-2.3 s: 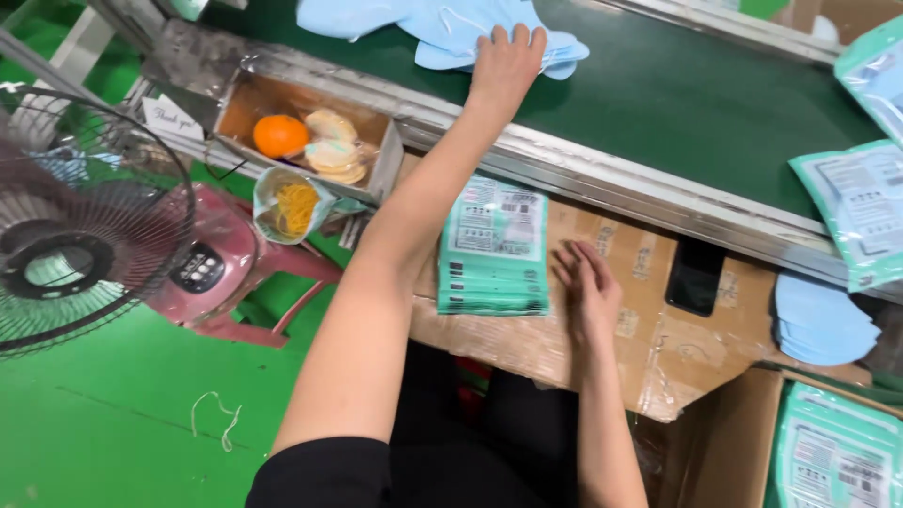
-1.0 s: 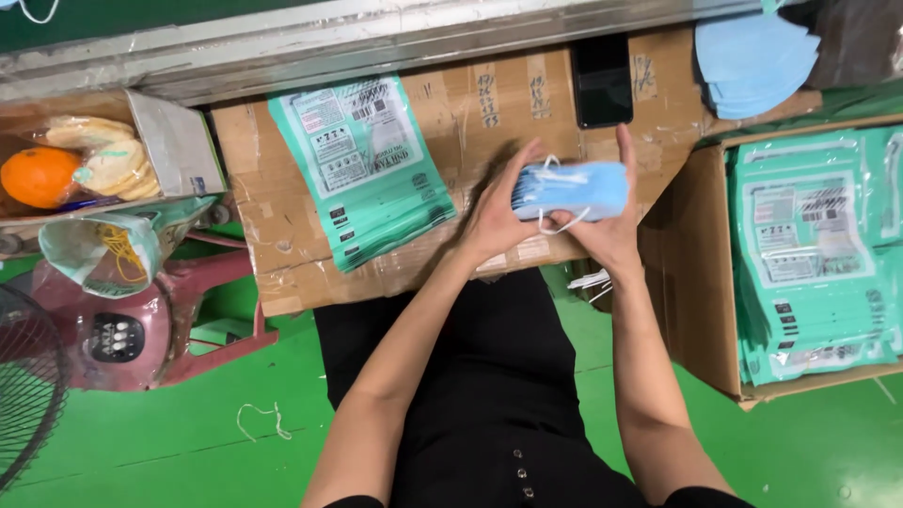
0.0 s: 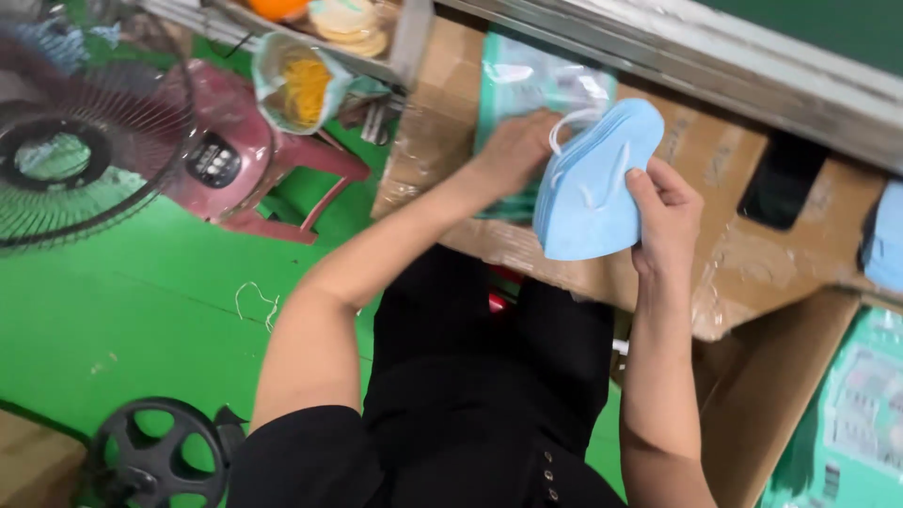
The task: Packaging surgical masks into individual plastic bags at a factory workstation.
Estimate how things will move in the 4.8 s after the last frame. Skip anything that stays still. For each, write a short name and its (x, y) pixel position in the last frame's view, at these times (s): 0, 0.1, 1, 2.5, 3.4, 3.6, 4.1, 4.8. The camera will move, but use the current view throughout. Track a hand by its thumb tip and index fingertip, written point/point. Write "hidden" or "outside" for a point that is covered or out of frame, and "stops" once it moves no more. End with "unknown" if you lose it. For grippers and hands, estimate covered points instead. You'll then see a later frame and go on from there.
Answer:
stack of blue masks: (598, 183) (595, 182) (670, 183) (698, 278) outside hidden hidden hidden
green printed plastic bag: (543, 99) (540, 104) (626, 111) (714, 268) outside outside stops
stack of blue masks: hidden hidden hidden outside outside outside (837, 235) (752, 234)
left hand: (554, 152)/(566, 141) (563, 151)/(572, 140) (625, 197)/(621, 178) (659, 225)/(673, 216) outside outside (719, 276)/(755, 138) (678, 240)/(692, 174)
right hand: (630, 175)/(632, 156) (624, 172)/(641, 149) (694, 194)/(726, 177) (815, 233)/(813, 234) outside (800, 101)/(861, 51) (741, 249)/(823, 215) (719, 258)/(737, 235)

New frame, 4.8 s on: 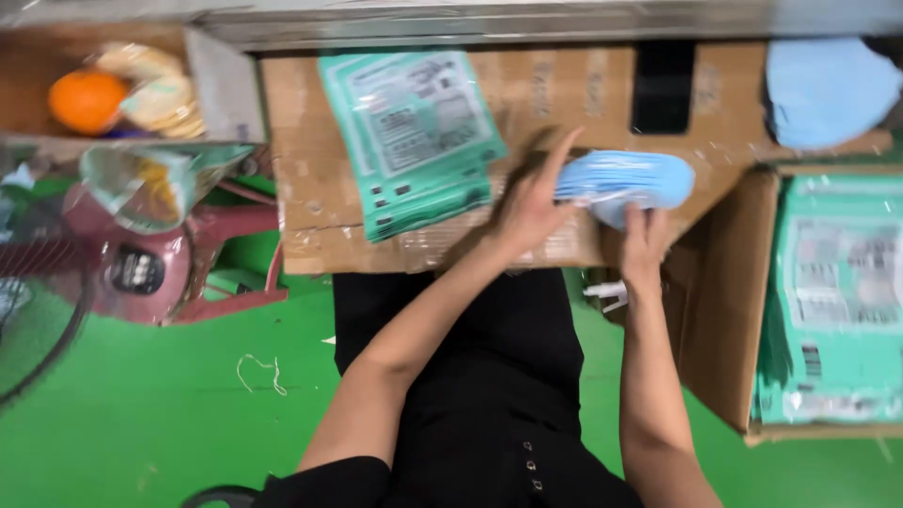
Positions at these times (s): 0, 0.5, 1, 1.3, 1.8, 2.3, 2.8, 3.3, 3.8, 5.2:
stack of blue masks: (625, 181) (524, 151) (480, 197) (529, 169) (507, 108) (530, 171) (563, 258) (535, 222) hidden hidden
green printed plastic bag: (412, 123) (399, 111) (439, 110) (515, 79) (451, 91) (555, 215) (569, 241) (555, 196) outside outside
left hand: (581, 199)/(571, 129) (437, 154)/(445, 143) (461, 134)/(449, 128) (456, 179)/(402, 140) (500, 182)/(499, 166) (528, 234)/(533, 161) (485, 205)/(484, 198) (518, 180)/(513, 168) unknown
right hand: (633, 200)/(647, 170) (571, 138)/(574, 105) (524, 172)/(538, 160) (580, 156)/(595, 160) (540, 184)/(530, 163) (569, 233)/(596, 219) (660, 184)/(659, 184) (579, 173)/(589, 167) (574, 82)/(596, 35) (605, 206)/(626, 168)

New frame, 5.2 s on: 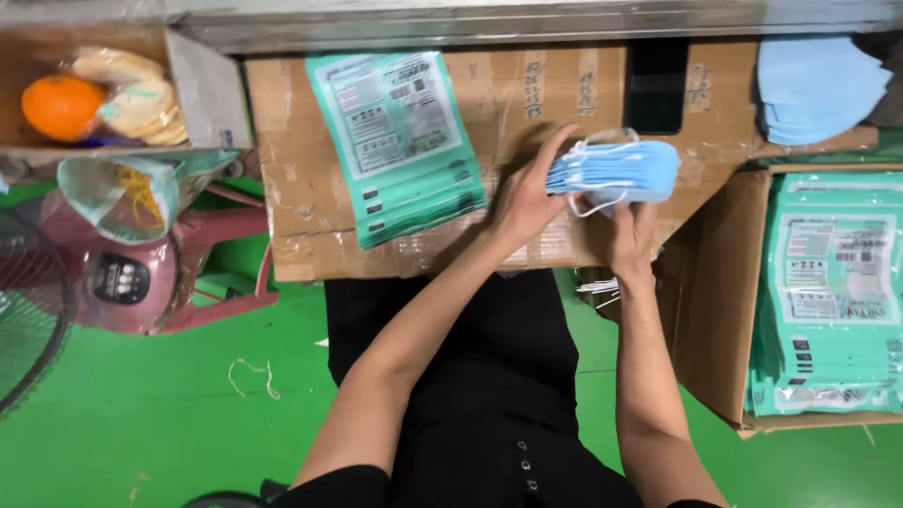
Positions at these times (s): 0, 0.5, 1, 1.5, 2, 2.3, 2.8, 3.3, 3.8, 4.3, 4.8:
stack of blue masks: (614, 169) (640, 123) (496, 173) (549, 160) (582, 68) (524, 140) (546, 202) (513, 246) (513, 242) (506, 280) (517, 144)
green printed plastic bag: (392, 124) (383, 114) (380, 116) (507, 96) (513, 100) (496, 130) (533, 206) (520, 230) (524, 242) (520, 280) (506, 133)
left hand: (580, 196)/(566, 123) (422, 166)/(425, 153) (437, 159)/(434, 153) (460, 178)/(424, 142) (503, 189)/(503, 170) (521, 263)/(532, 231) (467, 189)/(459, 179) (462, 195)/(460, 189) (492, 233)/(494, 230) (521, 267)/(521, 263) (425, 79)/(441, 90)
right hand: (608, 198)/(629, 159) (655, 139)/(666, 113) (501, 156)/(503, 133) (550, 151)/(560, 144) (529, 168)/(522, 157) (552, 178)/(577, 159) (623, 183)/(636, 174) (593, 195)/(597, 198) (560, 236)/(573, 222) (545, 278)/(552, 263) (599, 179)/(615, 142)

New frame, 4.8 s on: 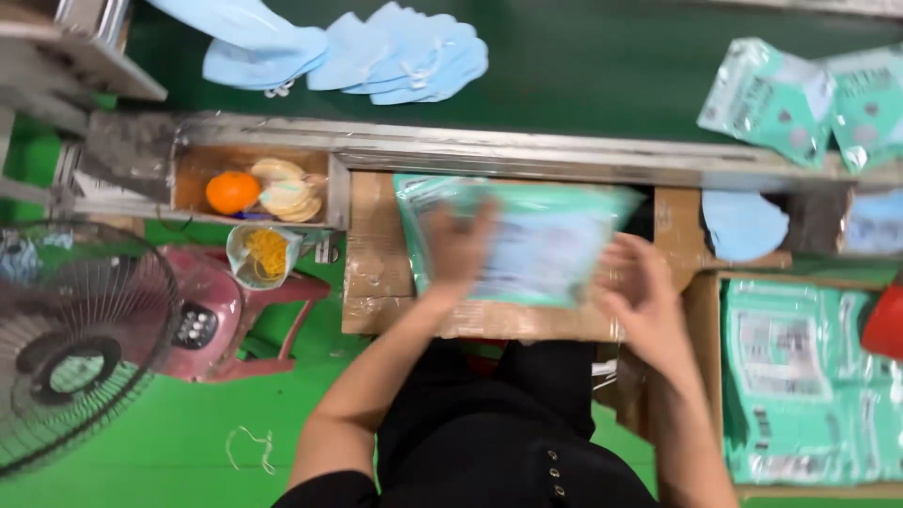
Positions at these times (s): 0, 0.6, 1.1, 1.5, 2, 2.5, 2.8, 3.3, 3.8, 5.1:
stack of blue masks: (536, 251) (591, 92) hidden hidden hidden hidden hidden hidden hidden hidden
green printed plastic bag: (529, 243) (582, 123) (582, 123) (582, 123) (582, 123) (582, 123) (582, 123) hidden hidden hidden
stack of blue masks: (402, 56) (420, 83) (590, 276) (579, 294) (582, 276) (464, 267) (462, 275) (468, 291) (474, 265) (544, 286)
green printed plastic bag: (420, 219) (420, 219) (420, 219) (420, 219) (420, 219) (411, 226) (408, 230) (426, 209) (447, 216) (542, 291)
left hand: (483, 201)/(490, 209) (442, 104)/(449, 85) (571, 324)/(551, 239) (569, 326)/(551, 249) (502, 288)/(501, 266) (453, 267)/(451, 255) (450, 263)/(454, 251) (454, 278)/(450, 272) (459, 278)/(449, 257) (511, 238)/(492, 231)
right hand: (606, 276)/(615, 250) (558, 220)/(575, 187) (581, 300)/(607, 260) (559, 314)/(605, 259) (593, 282)/(596, 265) (488, 253)/(484, 238) (488, 260)/(485, 251) (491, 278)/(505, 270) (498, 253)/(516, 232) (563, 220)/(573, 217)

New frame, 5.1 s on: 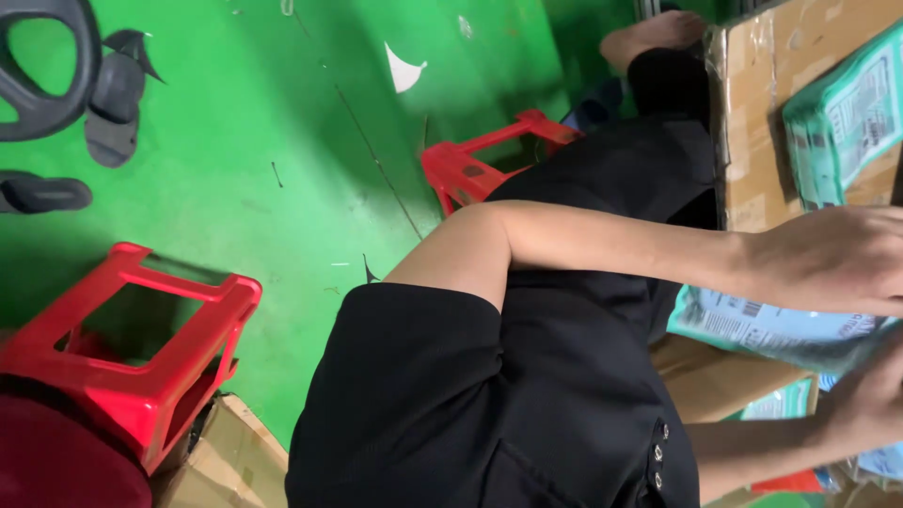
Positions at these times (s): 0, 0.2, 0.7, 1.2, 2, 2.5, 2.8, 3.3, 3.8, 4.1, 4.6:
stack of blue masks: (783, 322) (799, 319) (787, 269) (894, 282) outside outside outside outside outside outside hidden
green printed plastic bag: (776, 322) (790, 308) (823, 265) outside outside outside stops
green printed plastic bag: (854, 120) (854, 120) (854, 120) (854, 120) (854, 120) (760, 140) (780, 137) (797, 118) stops
stack of green plastic bags: (847, 130) (847, 130) (847, 130) (847, 130) (847, 130) (758, 138) (774, 139) (797, 126) stops
left hand: outside (893, 287)/(900, 265) (891, 229)/outside (876, 266)/outside (896, 116)/(891, 123) (757, 93)/(773, 45) (757, 115)/(775, 57) outside outside (804, 331)/outside (724, 313)/(820, 279)
right hand: outside/(895, 341) (868, 364)/(868, 350) (887, 299)/(875, 307) (835, 291)/(863, 292) (815, 318)/(846, 313) (871, 279)/(841, 249) (802, 198)/(826, 188) (827, 227)/(825, 193) (849, 281)/(898, 290) (793, 334)/(849, 344) (752, 310)/(828, 345)

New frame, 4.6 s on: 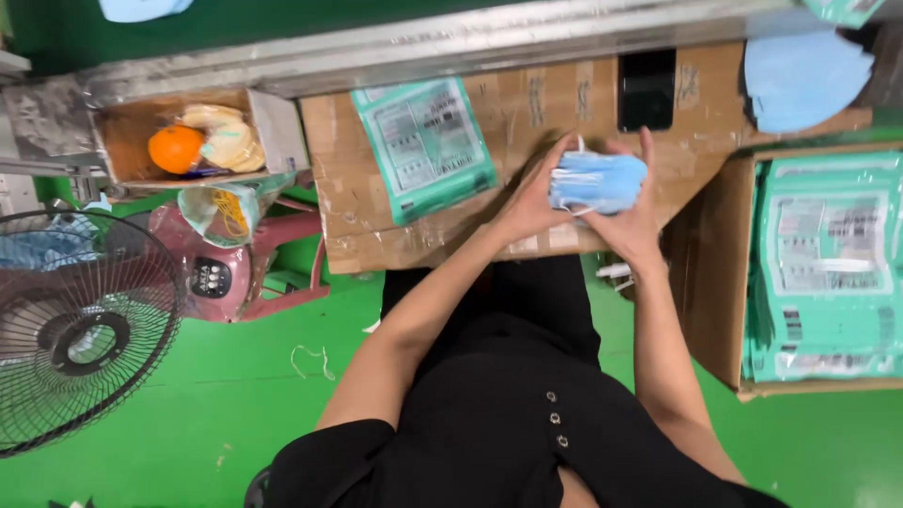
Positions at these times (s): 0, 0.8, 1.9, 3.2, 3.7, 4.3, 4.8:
stack of blue masks: (598, 182) (586, 162) (492, 195) (534, 196) (548, 240) (523, 221) (491, 188)
green printed plastic bag: (426, 141) (427, 134) (479, 106) (543, 194) (553, 222) (529, 209) (469, 168)
left hand: (585, 208)/(565, 123) (489, 187)/(489, 164) (470, 175)/(465, 169) (522, 194)/(524, 167) (499, 192)/(493, 188) (508, 197)/(505, 185) (414, 144)/(421, 135)
right hand: (577, 194)/(633, 131) (614, 178)/(623, 161) (515, 177)/(529, 166) (556, 205)/(567, 191) (620, 167)/(622, 167) (546, 205)/(554, 193) (571, 183)/(577, 158)

